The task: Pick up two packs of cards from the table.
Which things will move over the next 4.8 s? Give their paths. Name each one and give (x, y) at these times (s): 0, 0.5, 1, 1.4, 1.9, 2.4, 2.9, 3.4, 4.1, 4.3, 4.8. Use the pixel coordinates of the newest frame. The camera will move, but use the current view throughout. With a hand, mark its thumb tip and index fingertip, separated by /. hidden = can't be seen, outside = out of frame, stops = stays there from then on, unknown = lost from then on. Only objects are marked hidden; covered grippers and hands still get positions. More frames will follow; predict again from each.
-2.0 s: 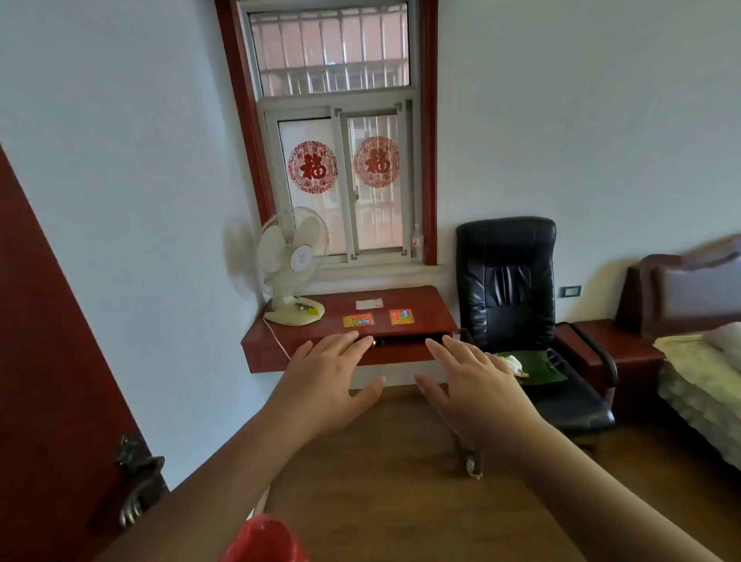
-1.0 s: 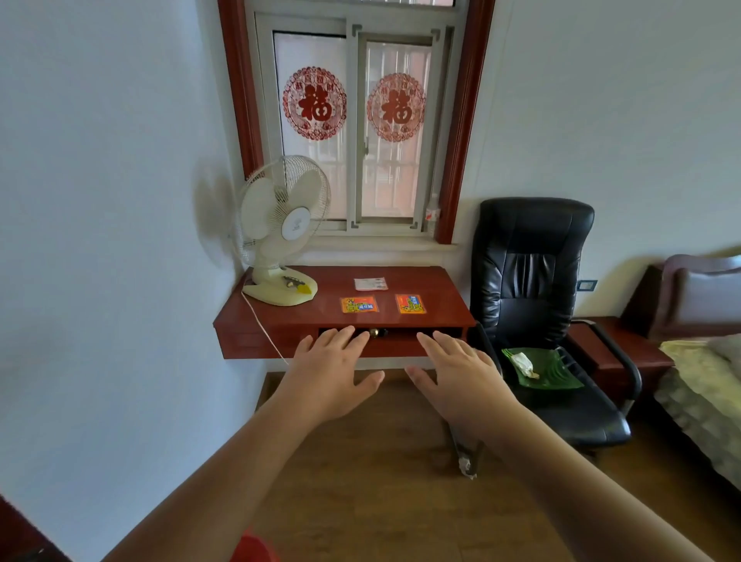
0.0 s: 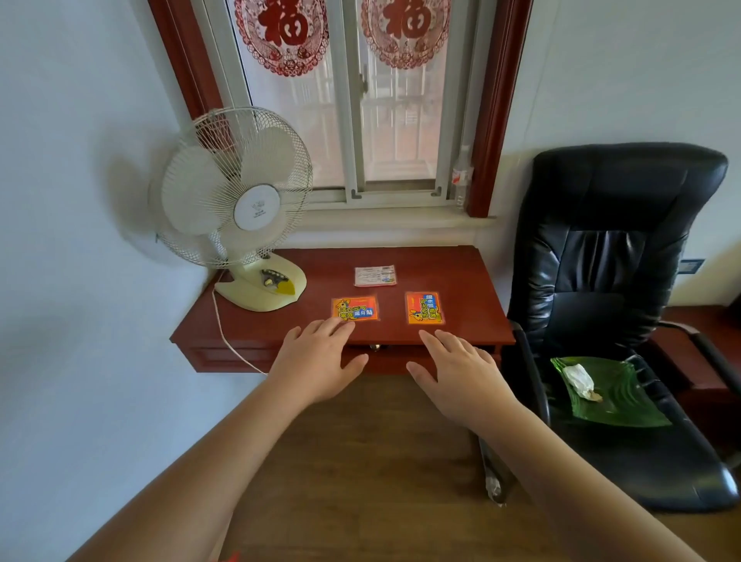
orange card pack: (355, 308) (355, 308) (355, 308) (355, 308) (362, 310) (359, 316) (353, 311) (341, 288) (338, 295) stops
orange card pack: (424, 307) (424, 307) (424, 307) (424, 307) (424, 307) (422, 310) (421, 291) (382, 268) (369, 283) (369, 283) (379, 281)
white-backed card pack: (375, 276) (375, 276) (375, 276) (375, 276) (375, 276) (375, 276) (375, 276) (375, 276) (375, 276) (375, 276) (390, 293)
left hand: (364, 351)/(351, 316) (349, 308)/(343, 285) (365, 303)/(361, 285) (376, 302)/(371, 288) (360, 315)/(359, 292) (360, 317)/(350, 301) (351, 303)/(345, 301) (337, 282)/(335, 281) (332, 290)/(331, 288) stops
right hand: (407, 357)/(422, 322) (372, 305)/(387, 287) (391, 299)/(404, 283) (403, 294)/(410, 282) (414, 302)/(437, 286) (412, 313)/(448, 309) (419, 292)/(429, 290) (383, 261)/(382, 263) (367, 276)/(369, 271) (368, 277)/(372, 270) (381, 274)/(382, 268)

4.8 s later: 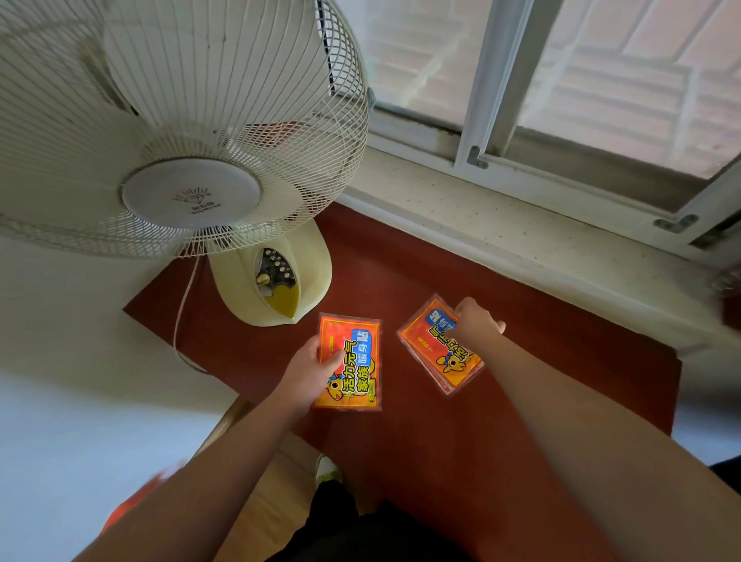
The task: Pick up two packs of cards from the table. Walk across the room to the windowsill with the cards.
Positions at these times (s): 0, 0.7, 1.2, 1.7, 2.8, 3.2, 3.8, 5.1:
orange card pack: (348, 363) (363, 372) (364, 356) (398, 409) outside outside hidden hidden
orange card pack: (441, 342) (460, 367) (456, 387) (474, 507) outside hidden hidden hidden
left hand: (344, 350)/(342, 343) (360, 352)/(361, 348) (357, 335)/(366, 328) (397, 385)/(413, 383) outside outside unknown
right hand: (451, 335)/(460, 318) (461, 364)/(463, 351) (464, 383)/(466, 374) (484, 516)/(492, 494) unknown

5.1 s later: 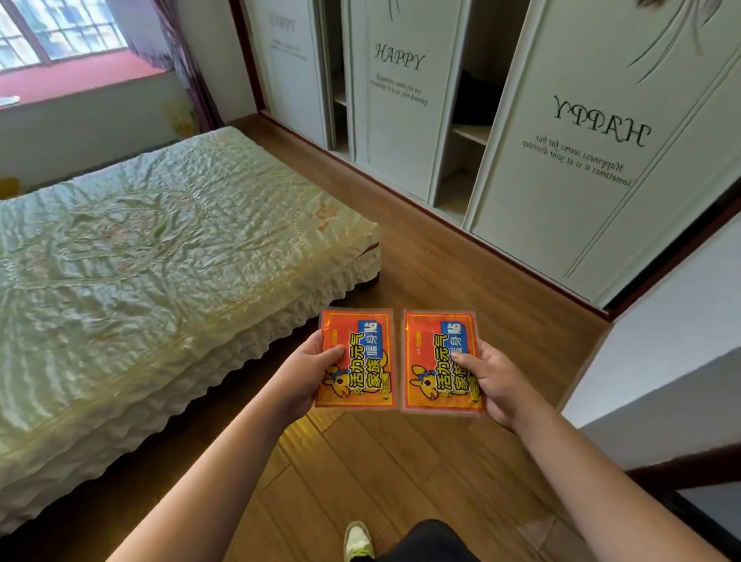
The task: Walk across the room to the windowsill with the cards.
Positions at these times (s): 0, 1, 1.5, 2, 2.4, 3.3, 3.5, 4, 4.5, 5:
orange card pack: (357, 358) (425, 219) (415, 179) (401, 140) (409, 116) (368, 89) (354, 85) (337, 79) (323, 61) (295, 59)
orange card pack: (441, 360) (480, 221) (460, 178) (442, 138) (442, 119) (396, 81) (382, 75) (360, 72) (342, 60) (314, 55)
left hand: (344, 346)/(350, 334) (419, 211)/(421, 205) (410, 172)/(412, 167) (396, 134)/(398, 130) (405, 111)/(406, 108) (364, 86)/(363, 82) (350, 82)/(349, 80) (332, 76)/(331, 74) (318, 58)/(316, 56) (291, 56)/(289, 55)
right hand: (448, 354)/(444, 341) (485, 215)/(481, 212) (464, 173)/(462, 171) (445, 132)/(444, 133) (445, 114)/(442, 114) (397, 77)/(394, 78) (383, 71)/(380, 72) (361, 66)/(358, 69) (343, 56)/(340, 58) (314, 51)/(312, 52)

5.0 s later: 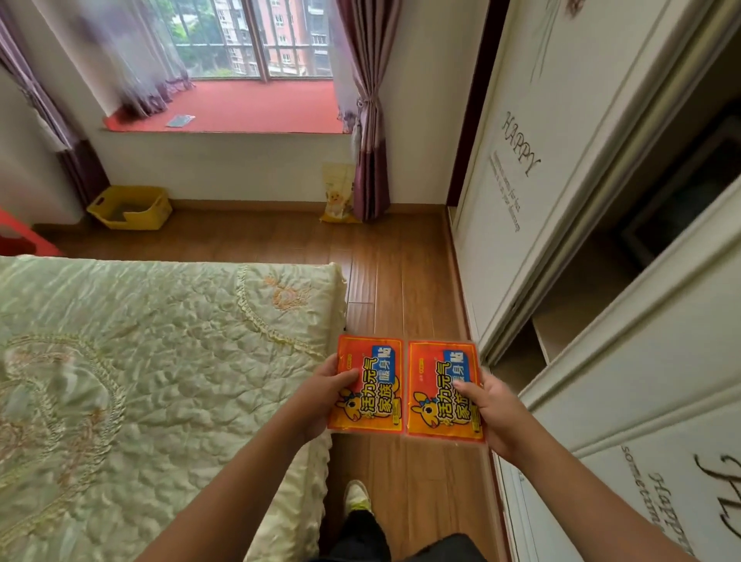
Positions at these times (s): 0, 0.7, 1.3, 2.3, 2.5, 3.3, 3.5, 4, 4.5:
orange card pack: (368, 384) (362, 251) (369, 184) (326, 127) (326, 117) (291, 106) (268, 103) (230, 97) (204, 84)
orange card pack: (445, 390) (415, 252) (418, 184) (361, 124) (361, 113) (319, 94) (295, 91) (256, 87) (226, 74)
left hand: (360, 372)/(364, 358) (356, 243)/(360, 235) (363, 178)/(365, 173) (322, 121)/(323, 122) (321, 110)/(320, 112) (285, 103)/(284, 102) (260, 100)/(260, 99) (222, 94)/(222, 93) (198, 80)/(197, 81)
right hand: (452, 383)/(448, 371) (420, 245)/(418, 242) (421, 176)/(419, 176) (363, 118)/(361, 120) (363, 107)/(361, 108) (320, 90)/(317, 90) (295, 87)/(292, 88) (256, 82)/(253, 84) (225, 71)/(222, 72)

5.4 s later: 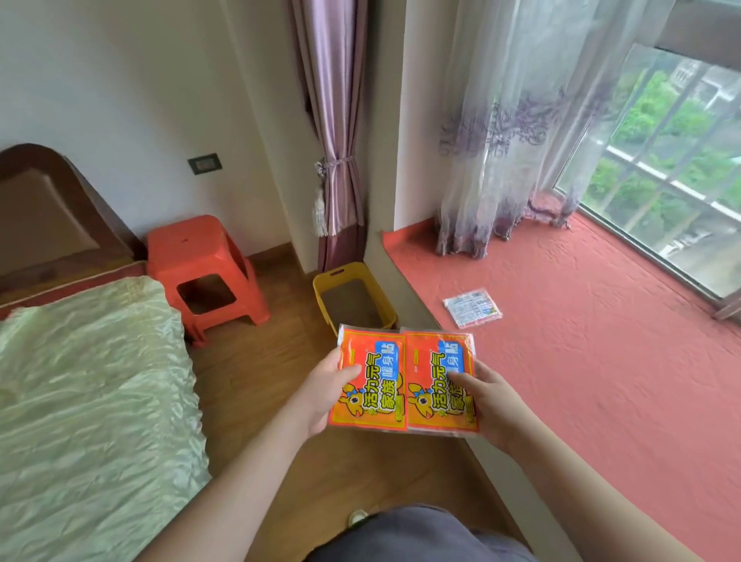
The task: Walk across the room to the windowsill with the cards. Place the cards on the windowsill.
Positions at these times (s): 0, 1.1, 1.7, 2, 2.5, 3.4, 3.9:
orange card pack: (370, 379) (438, 243) (468, 235) (477, 255) (473, 297) (470, 309) (471, 308)
orange card pack: (440, 381) (469, 251) (485, 246) hidden hidden hidden hidden
left hand: (359, 367)/(368, 355) (432, 230)/(435, 229) (468, 226)/(471, 217) (476, 247)/(484, 237) (474, 281)/(483, 281) (466, 291)/(466, 292) (468, 291)/(469, 292)
right hand: (445, 375)/(440, 363) (467, 246)/(458, 238) (497, 233)/(476, 230) (501, 252)/(493, 252) (489, 308)/(493, 309) (489, 322)/(491, 324) (487, 321)/(491, 324)

